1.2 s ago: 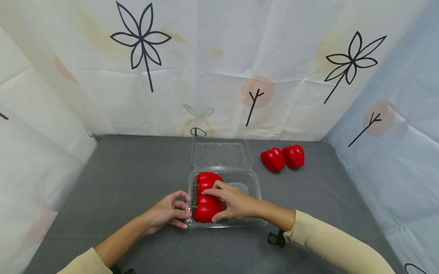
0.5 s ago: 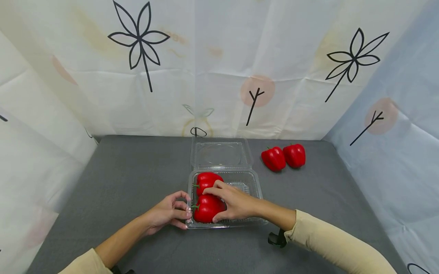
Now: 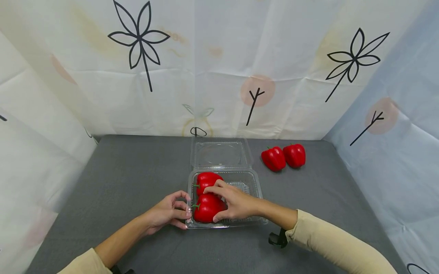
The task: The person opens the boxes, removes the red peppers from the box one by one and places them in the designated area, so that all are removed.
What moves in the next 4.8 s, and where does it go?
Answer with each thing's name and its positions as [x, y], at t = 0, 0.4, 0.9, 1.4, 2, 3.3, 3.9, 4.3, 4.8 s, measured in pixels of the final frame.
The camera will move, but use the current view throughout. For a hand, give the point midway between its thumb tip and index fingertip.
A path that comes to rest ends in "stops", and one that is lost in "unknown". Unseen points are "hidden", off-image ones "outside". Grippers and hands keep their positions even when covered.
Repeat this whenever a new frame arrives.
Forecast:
red bell pepper: [209, 208] [210, 207] [225, 202] [249, 184] [278, 173] [309, 178] stops
right hand: [206, 208] [208, 206] [224, 200] [251, 182] [282, 171] [312, 173] [311, 171] [306, 164] [267, 166]

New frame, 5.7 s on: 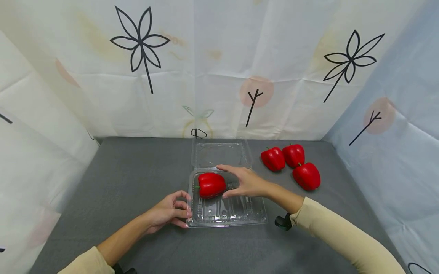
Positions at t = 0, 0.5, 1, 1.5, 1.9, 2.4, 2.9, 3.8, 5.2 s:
red bell pepper: [212, 185] [212, 185] [211, 185] [210, 189] [211, 189] [214, 187] [231, 183] [267, 175] [286, 179]
right hand: [219, 182] [213, 185] [211, 186] [210, 190] [209, 189] [213, 187] [231, 185] [269, 177] [289, 181]

